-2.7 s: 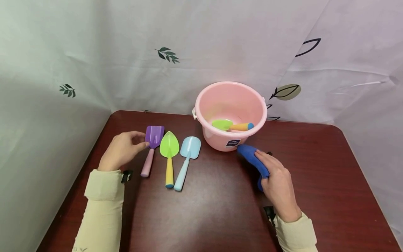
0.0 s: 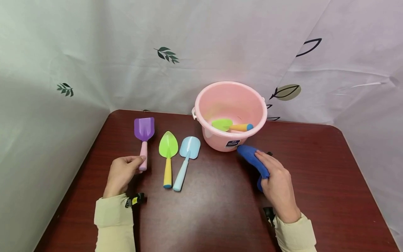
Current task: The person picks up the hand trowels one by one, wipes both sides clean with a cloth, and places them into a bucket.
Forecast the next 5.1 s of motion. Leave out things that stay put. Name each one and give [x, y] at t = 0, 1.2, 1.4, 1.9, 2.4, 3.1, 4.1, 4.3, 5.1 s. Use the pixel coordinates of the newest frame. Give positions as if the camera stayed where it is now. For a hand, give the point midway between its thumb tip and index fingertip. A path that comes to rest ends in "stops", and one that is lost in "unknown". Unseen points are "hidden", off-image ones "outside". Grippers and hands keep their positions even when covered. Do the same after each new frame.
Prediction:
purple trowel with pink handle: [144, 140] [190, 162] [198, 165] [209, 169] [202, 170] [202, 172] [211, 170] [211, 168] [209, 166]
blue cleaning cloth: [254, 160] [250, 161] [247, 161] [237, 164] [227, 170] [230, 171] [238, 167] [240, 164] [249, 160]
left hand: [138, 158] [166, 178] [173, 178] [183, 178] [193, 176] [197, 177] [189, 175] [186, 175] [182, 171]
right hand: [262, 165] [258, 166] [256, 167] [244, 170] [231, 181] [223, 188] [235, 180] [241, 177] [256, 165]

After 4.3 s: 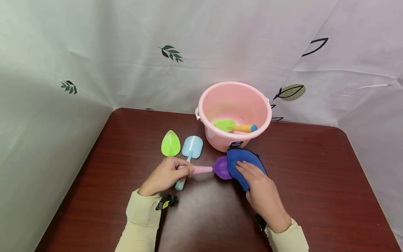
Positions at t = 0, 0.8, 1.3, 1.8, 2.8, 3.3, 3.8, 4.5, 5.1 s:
blue cleaning cloth: [243, 165] [251, 161] [246, 160] [232, 169] [233, 170] [236, 167] [240, 166] [243, 162] [249, 160]
left hand: [188, 175] [184, 171] [191, 173] [198, 174] [202, 174] [200, 174] [197, 172] [189, 168] [183, 165]
right hand: [243, 178] [259, 166] [254, 167] [235, 178] [227, 184] [231, 180] [236, 179] [246, 176] [256, 166]

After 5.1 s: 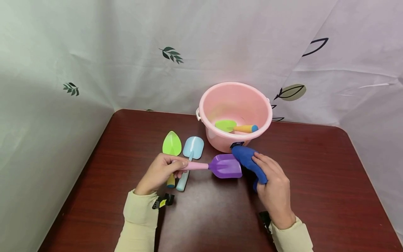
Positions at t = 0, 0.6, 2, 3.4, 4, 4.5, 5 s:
purple trowel with pink handle: [211, 166] [212, 160] [219, 161] [211, 165] [216, 165] stops
blue cleaning cloth: [250, 160] [258, 160] [249, 160] [234, 168] [236, 167] [238, 166] [242, 163]
left hand: [185, 165] [187, 164] [197, 163] [201, 166] [201, 166] [200, 166] [195, 165]
right hand: [257, 166] [264, 161] [256, 165] [233, 182] [235, 179] [238, 176] [245, 173]

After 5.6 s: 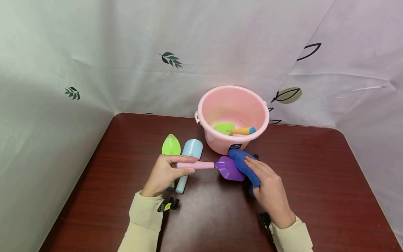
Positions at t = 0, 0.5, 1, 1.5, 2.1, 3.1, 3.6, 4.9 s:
blue cleaning cloth: [246, 166] [252, 163] [249, 162] [240, 166] [233, 170] [236, 167] [237, 167] [242, 165]
left hand: [192, 167] [191, 166] [195, 168] [200, 169] [200, 168] [199, 169] [198, 168] [191, 167]
right hand: [251, 172] [260, 166] [256, 167] [244, 172] [233, 183] [237, 177] [238, 176] [248, 174]

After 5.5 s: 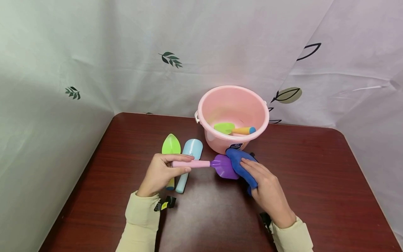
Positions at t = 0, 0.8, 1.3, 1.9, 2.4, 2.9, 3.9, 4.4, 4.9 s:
purple trowel with pink handle: [211, 164] [209, 163] [206, 162] [203, 162] [198, 157] [201, 145] [208, 118] [216, 110] [217, 114]
left hand: [189, 165] [185, 165] [181, 164] [178, 163] [171, 159] [171, 145] [182, 117] [198, 108] [209, 110]

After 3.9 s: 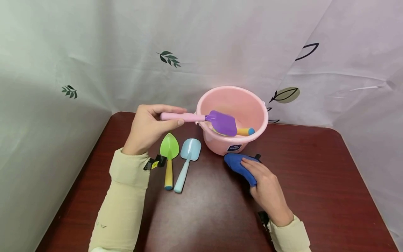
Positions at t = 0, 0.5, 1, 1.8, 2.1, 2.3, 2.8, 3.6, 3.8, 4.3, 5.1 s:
purple trowel with pink handle: [207, 118] [214, 110] [216, 113] [217, 118] [222, 120] [233, 134] stops
left hand: [180, 116] [196, 107] [208, 109] [218, 117] [223, 121] [225, 121] [211, 114] [167, 136] [161, 144] [161, 162] [164, 166]

